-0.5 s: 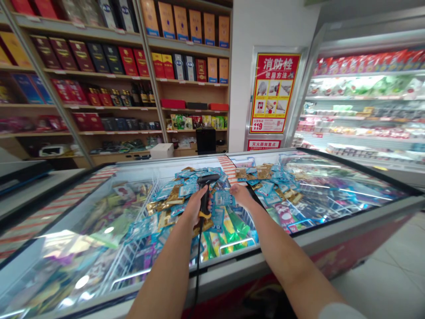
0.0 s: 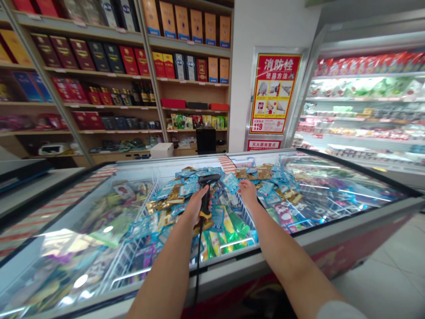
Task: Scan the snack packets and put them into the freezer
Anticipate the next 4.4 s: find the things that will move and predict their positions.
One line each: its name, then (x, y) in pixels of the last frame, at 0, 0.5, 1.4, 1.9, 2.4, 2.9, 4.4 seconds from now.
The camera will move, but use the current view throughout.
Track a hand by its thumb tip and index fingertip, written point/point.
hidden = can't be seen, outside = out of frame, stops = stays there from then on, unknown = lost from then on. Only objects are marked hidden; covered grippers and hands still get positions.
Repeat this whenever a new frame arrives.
black and yellow barcode scanner: (207, 191) (208, 191) (204, 189) (203, 189) (203, 190) (203, 191) (198, 200)
blue snack packet: (231, 183) (229, 180) (239, 176) (243, 173) hidden hidden hidden
left hand: (210, 186)/(210, 195) (211, 186)/(211, 196) (206, 184)/(209, 194) (204, 184)/(209, 194) (204, 184)/(208, 193) (203, 184)/(209, 196) (202, 196)/(204, 203)

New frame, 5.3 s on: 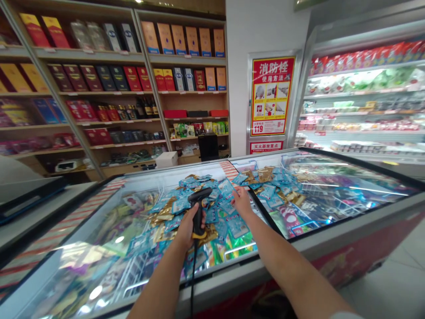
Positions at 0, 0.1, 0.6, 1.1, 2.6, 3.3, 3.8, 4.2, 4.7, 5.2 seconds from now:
blue snack packet: (226, 188) (226, 189) (227, 188) (227, 189) (242, 183) (242, 182) (242, 182) (242, 182) hidden hidden
blue snack packet: hidden hidden hidden hidden (230, 208) (229, 204) (235, 190) (235, 196) (233, 189) (235, 186)
left hand: (200, 203)/(205, 212) (203, 202)/(206, 212) (207, 200)/(211, 206) (207, 201)/(211, 206) (207, 200)/(209, 209) (206, 201)/(210, 209) (206, 201)/(209, 208) (207, 201)/(210, 209) (208, 202)/(211, 212) (207, 202)/(211, 213)
right hand: (233, 191)/(233, 192) (232, 192)/(232, 191) (232, 194)/(229, 193) (232, 194)/(229, 194) (246, 191)/(247, 184) (229, 210)/(230, 199) (235, 192)/(239, 187) (237, 191)/(238, 189) (236, 192)/(238, 194) (235, 194)/(236, 194)

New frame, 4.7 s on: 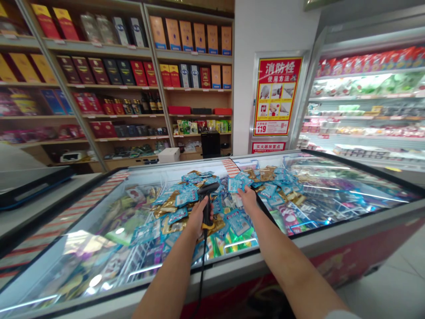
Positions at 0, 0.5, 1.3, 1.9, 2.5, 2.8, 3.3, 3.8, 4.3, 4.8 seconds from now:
blue snack packet: (235, 185) (236, 182) (235, 182) (254, 182) hidden hidden hidden hidden hidden hidden
blue snack packet: (238, 222) (238, 222) (238, 222) (238, 222) (238, 222) (238, 222) (233, 212) (232, 184) (231, 186) (239, 182)
right hand: (237, 188)/(239, 191) (236, 190)/(236, 190) (236, 190)/(238, 191) (250, 180)/(253, 183) (242, 187)/(245, 186) (241, 218)/(235, 206) (234, 205)/(234, 201) (234, 189)/(237, 191) (233, 191)/(234, 191) (238, 186)/(240, 186)

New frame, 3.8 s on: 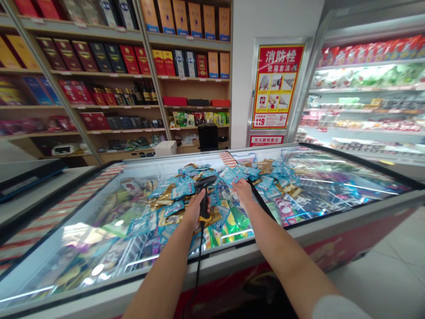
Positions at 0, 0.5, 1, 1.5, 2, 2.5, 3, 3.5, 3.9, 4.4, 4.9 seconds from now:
blue snack packet: (229, 177) (228, 179) (236, 175) (242, 175) hidden hidden hidden hidden hidden hidden hidden
blue snack packet: hidden hidden hidden hidden (214, 185) (223, 181) (226, 187) (228, 188) (230, 178) (228, 177) (232, 178)
right hand: (231, 182)/(234, 184) (229, 183)/(231, 184) (235, 179)/(237, 179) (245, 175)/(249, 173) (212, 188)/(212, 184) (228, 183)/(230, 178) (232, 188)/(229, 185) (226, 194)/(233, 184) (232, 181)/(234, 178) (230, 180)/(231, 180) (238, 175)/(240, 179)

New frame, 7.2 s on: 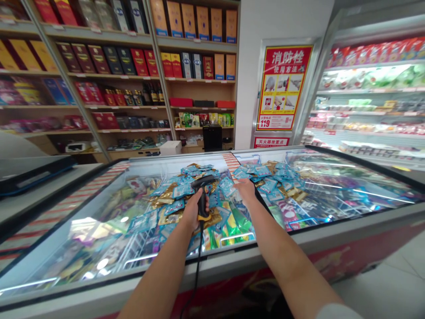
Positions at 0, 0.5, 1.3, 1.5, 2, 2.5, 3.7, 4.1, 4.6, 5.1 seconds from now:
blue snack packet: (227, 187) (228, 180) (231, 182) (231, 182) (231, 183) (256, 176) hidden hidden hidden hidden
blue snack packet: hidden hidden hidden hidden hidden hidden (218, 197) (223, 194) (224, 186) (229, 176)
right hand: (233, 184)/(236, 182) (232, 186)/(230, 179) (237, 179)/(236, 182) (237, 179)/(236, 183) (238, 180)/(237, 183) (259, 174)/(261, 175) (222, 199)/(219, 191) (230, 192)/(227, 188) (231, 182)/(231, 185) (232, 182)/(237, 179)

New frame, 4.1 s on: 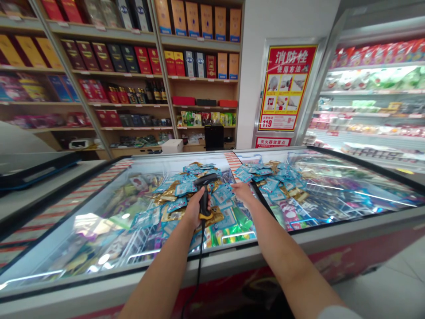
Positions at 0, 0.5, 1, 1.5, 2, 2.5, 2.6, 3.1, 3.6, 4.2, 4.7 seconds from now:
blue snack packet: (224, 192) (226, 184) (231, 175) (236, 174) (261, 174) hidden hidden hidden hidden hidden hidden
blue snack packet: hidden hidden hidden hidden hidden (226, 200) (226, 200) (233, 181) (232, 183) (239, 176) (239, 175)
right hand: (231, 191)/(228, 187) (232, 181)/(233, 184) (234, 181)/(239, 178) (240, 177)/(245, 177) (264, 174)/(270, 172) unknown

